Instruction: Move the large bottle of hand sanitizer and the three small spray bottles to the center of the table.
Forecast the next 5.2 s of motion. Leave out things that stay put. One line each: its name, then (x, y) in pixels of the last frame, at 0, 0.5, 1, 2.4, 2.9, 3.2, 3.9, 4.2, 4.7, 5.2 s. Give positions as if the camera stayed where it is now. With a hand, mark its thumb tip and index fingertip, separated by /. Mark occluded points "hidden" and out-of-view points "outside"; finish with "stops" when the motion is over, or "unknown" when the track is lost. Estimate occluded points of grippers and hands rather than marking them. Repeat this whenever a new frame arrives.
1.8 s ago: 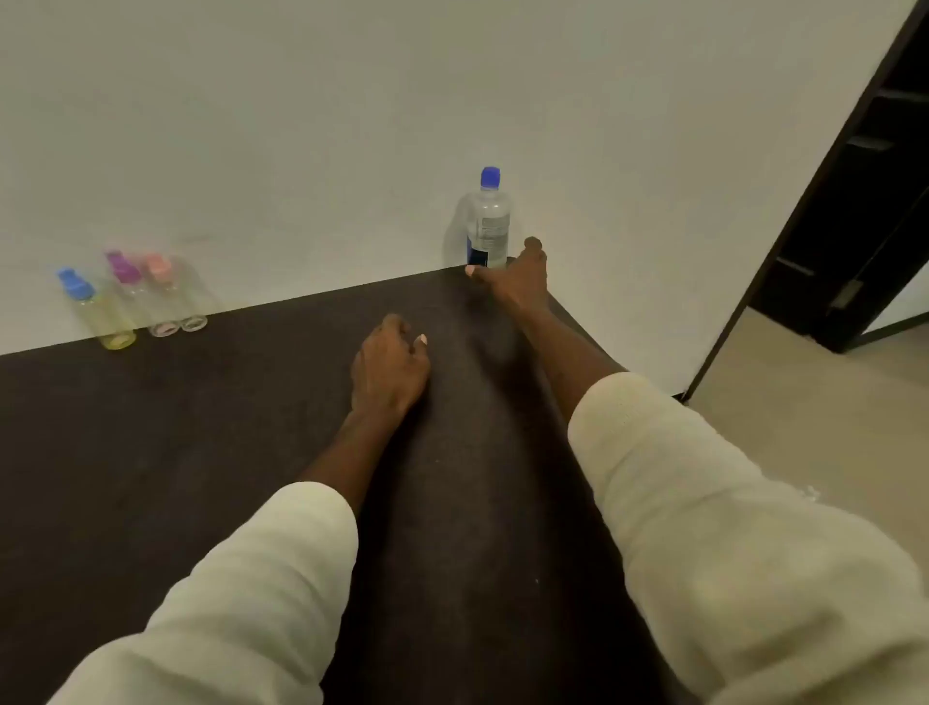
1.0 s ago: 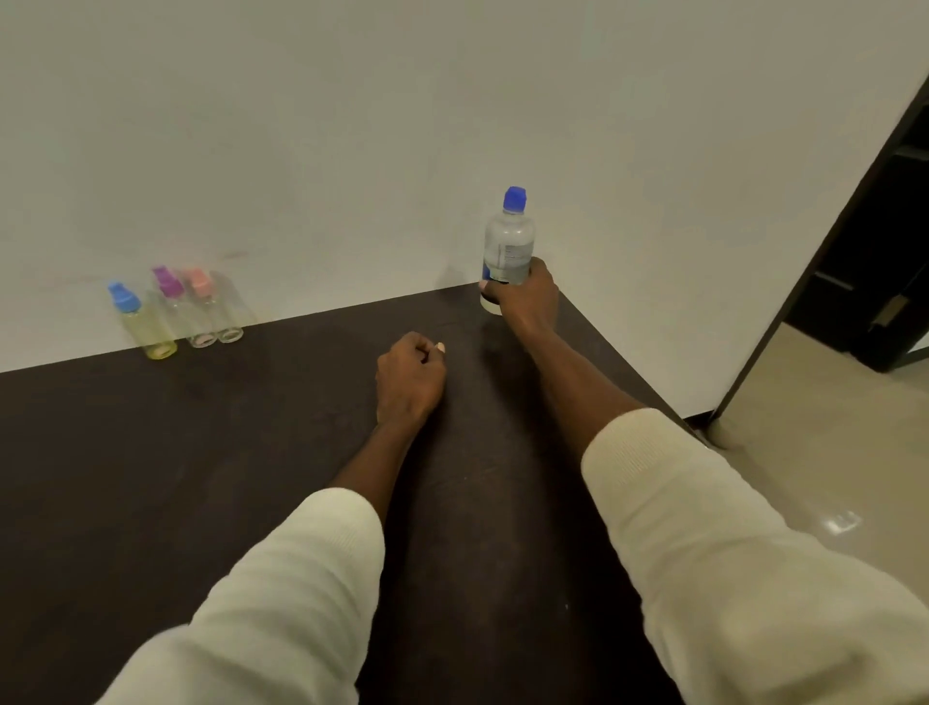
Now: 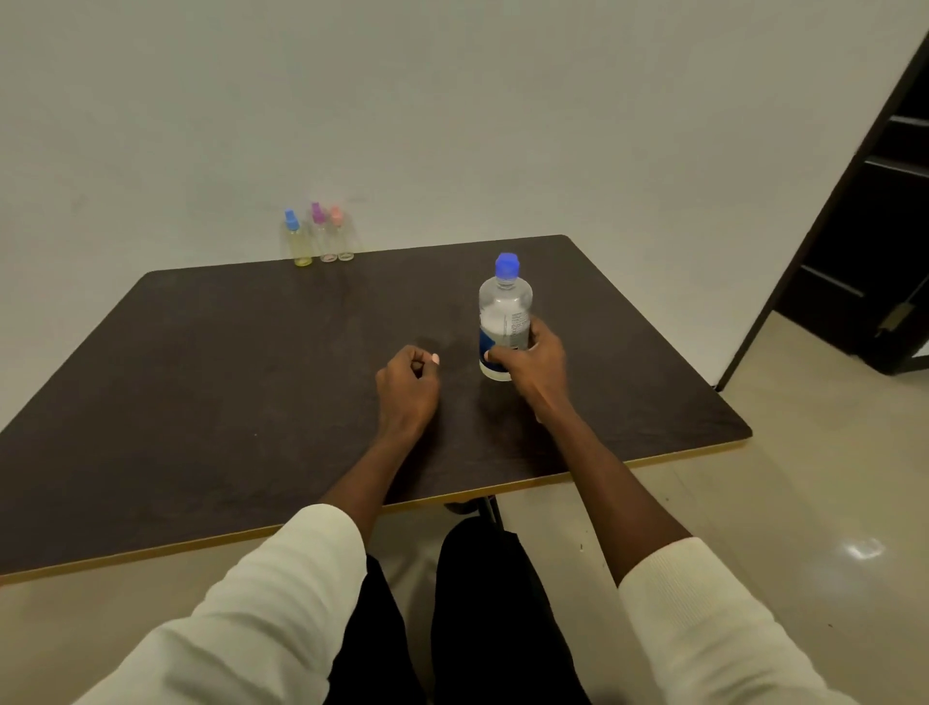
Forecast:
large clear sanitizer bottle with blue label: (504, 324) (528, 339) stops
blue bottle cap: (507, 266) (534, 280) stops
small clear spray bottle with pink top: (341, 238) (341, 238) (341, 238) (340, 237) (358, 233) (368, 235) (411, 335) (427, 355) stops
pink spray pump top: (337, 215) (337, 215) (337, 215) (336, 215) (354, 214) (370, 217) (413, 304) (424, 325) stops
small clear spray bottle with purple top: (322, 233) (322, 233) (322, 233) (322, 233) (324, 230) (329, 230) (365, 328) (378, 347) (389, 355) (390, 357)
left hand: (432, 358)/(435, 366) (441, 362)/(442, 366) (397, 353)/(400, 360) (324, 238)/(314, 242) (331, 236)/(316, 237) (336, 239)/(322, 238) (378, 342)/(371, 328) (389, 363)/(382, 343) (397, 372)/(386, 356) (400, 378)/(386, 357)
right hand: (488, 354)/(509, 321) (511, 366)/(530, 332) (454, 347)/(463, 328) (329, 242)/(346, 242) (354, 247)/(363, 248) (362, 248)/(367, 246) (405, 343)/(402, 326) (424, 369)/(417, 348) (425, 367)/(417, 351) (417, 382)/(418, 350)

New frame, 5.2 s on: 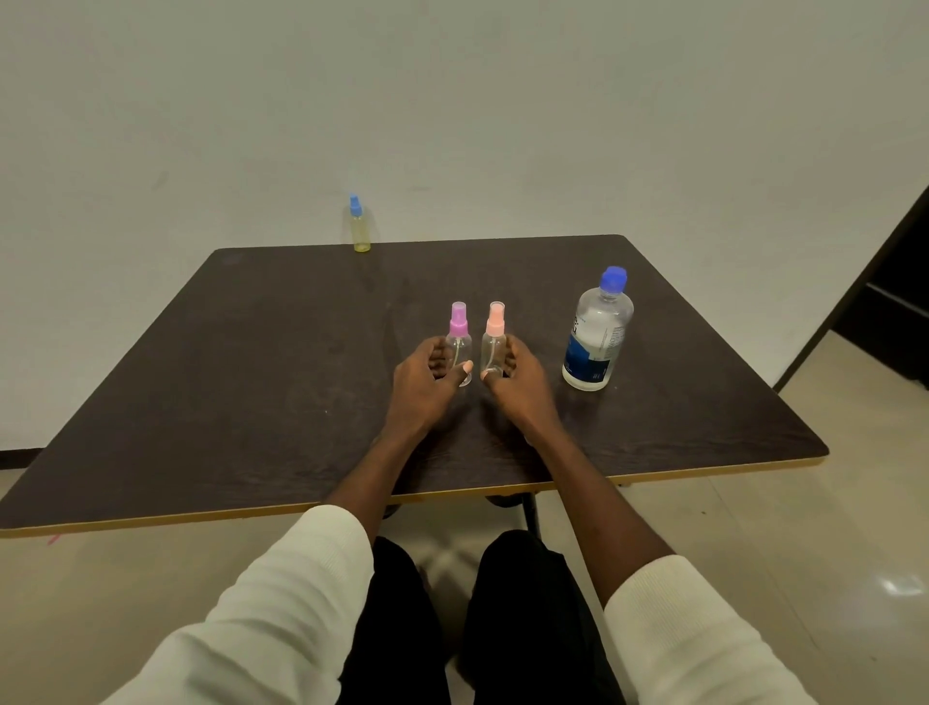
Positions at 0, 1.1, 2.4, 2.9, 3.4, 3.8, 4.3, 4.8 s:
small yellow spray bottle with blue top: (359, 225) (359, 225) (358, 246) (365, 328) (402, 351) stops
left hand: (468, 365)/(455, 344) (308, 290)/(312, 292) (309, 264)/(311, 274) (334, 339)/(340, 342) (359, 369)/(370, 367) (367, 368)/(375, 368) (364, 367)/(372, 366) (368, 360)/(370, 362)
right hand: (484, 370)/(488, 339) (351, 290)/(358, 286) (352, 261)/(352, 258) (368, 352)/(361, 353) (404, 372)/(401, 377) (403, 369)/(403, 373) (409, 376)/(415, 370) (434, 382)/(435, 385)

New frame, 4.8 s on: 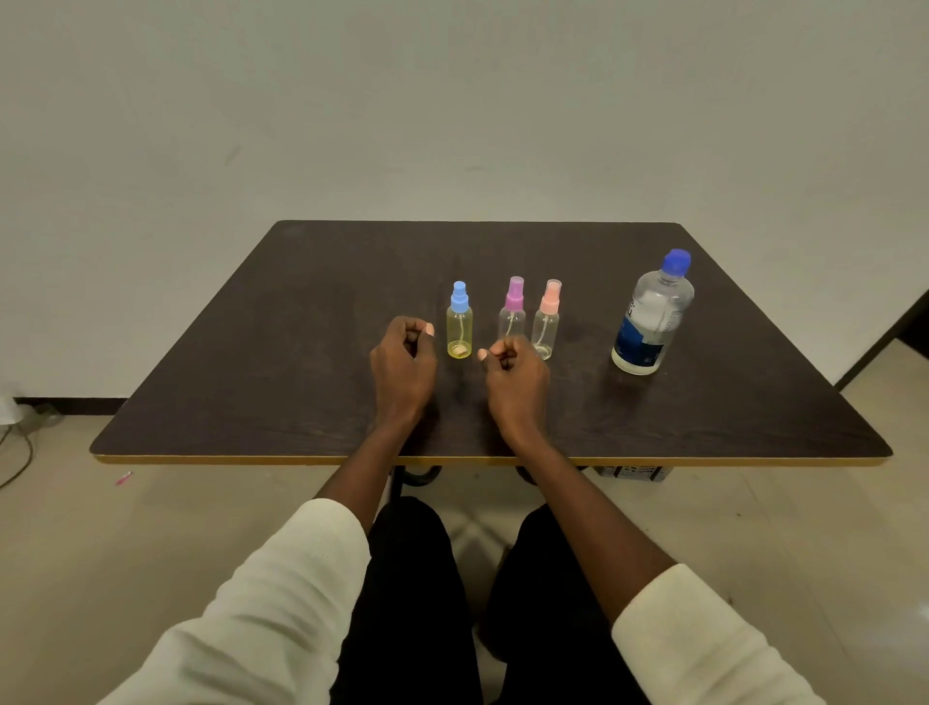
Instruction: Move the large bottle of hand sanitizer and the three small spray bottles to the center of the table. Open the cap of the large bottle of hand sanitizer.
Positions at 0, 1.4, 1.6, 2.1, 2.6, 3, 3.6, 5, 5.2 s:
blue bottle cap: (676, 262) (676, 262) (676, 261) (673, 259) (671, 258) (675, 259) (757, 313) (760, 365) (760, 365)
left hand: (426, 330)/(429, 331) (689, 341)/(644, 291) (684, 338)/(638, 297) (686, 339)/(635, 296) (684, 337)/(633, 297) (688, 338)/(638, 295) (726, 350)/(680, 309) (665, 352)/(663, 329) (628, 348)/(629, 338)
right hand: (488, 355)/(490, 357) (662, 267)/(701, 265) (656, 265)/(687, 268) (658, 265)/(683, 259) (662, 266)/(681, 253) (664, 266)/(676, 255) (759, 324)/(761, 305) (807, 366)/(814, 347) (808, 362)/(808, 356)

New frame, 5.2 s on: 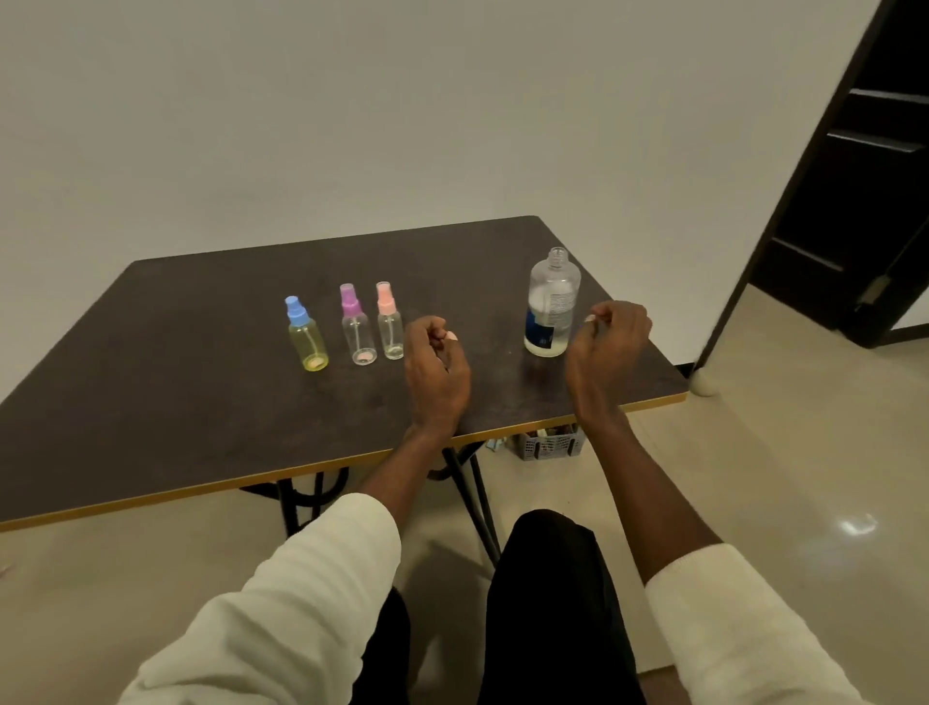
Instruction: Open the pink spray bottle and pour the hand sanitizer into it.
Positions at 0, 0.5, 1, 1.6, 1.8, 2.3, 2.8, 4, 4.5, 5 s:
small clear spray bottle with pink top: (390, 330) (390, 330) (405, 329) (426, 350) (424, 353) (437, 347) (443, 340) (465, 328) stops
pink spray pump top: (385, 298) (385, 298) (403, 292) (415, 309) (409, 314) (430, 306) (418, 260) (422, 313) stops
left hand: (448, 334)/(445, 325) (360, 353)/(359, 346) (378, 341)/(373, 335) (423, 322)/(409, 306) (426, 318)/(417, 308) (434, 324)/(425, 308) (426, 266)/(413, 271) (431, 311)/(415, 320) (423, 306)/(415, 315) (444, 314)/(440, 303)
right hand: (595, 321)/(595, 316) (394, 350)/(414, 313) (403, 342)/(401, 327) (423, 365)/(421, 341) (422, 364)/(424, 344) (431, 361)/(438, 342) (437, 355)/(447, 335) (460, 345)/(469, 321) (461, 345)/(477, 319) (467, 347)/(464, 319)

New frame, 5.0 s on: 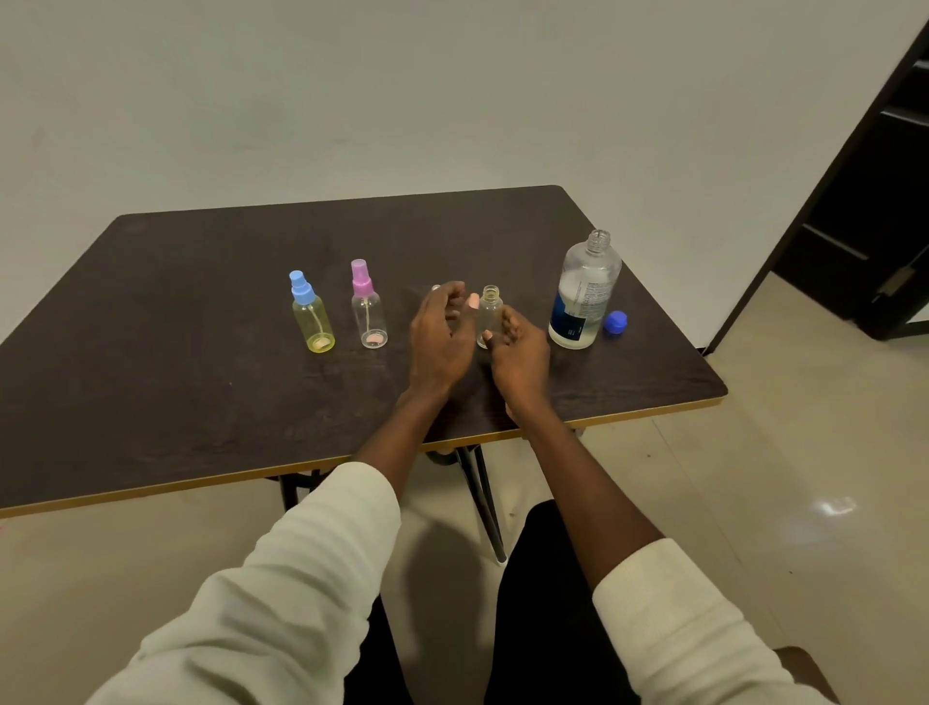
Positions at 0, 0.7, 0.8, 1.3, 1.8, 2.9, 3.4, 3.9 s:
large clear sanitizer bottle with blue label: (584, 294) (584, 294) (584, 294) (578, 283) (518, 287) (516, 306) (519, 300) (522, 298)
small clear spray bottle with pink top: (489, 315) (492, 314) (492, 314) (488, 318) (461, 322) stops
left hand: (465, 299)/(460, 286) (520, 325)/(483, 292) (522, 329)/(487, 295) (498, 328)/(480, 306) (475, 332)/(447, 299) (477, 333)/(455, 302) stops
right hand: (488, 335)/(486, 304) (552, 299)/(618, 279) (546, 291)/(627, 270) (548, 280)/(595, 256) (494, 315)/(522, 255) (487, 333)/(496, 267) (490, 331)/(495, 262) (493, 330)/(494, 259)

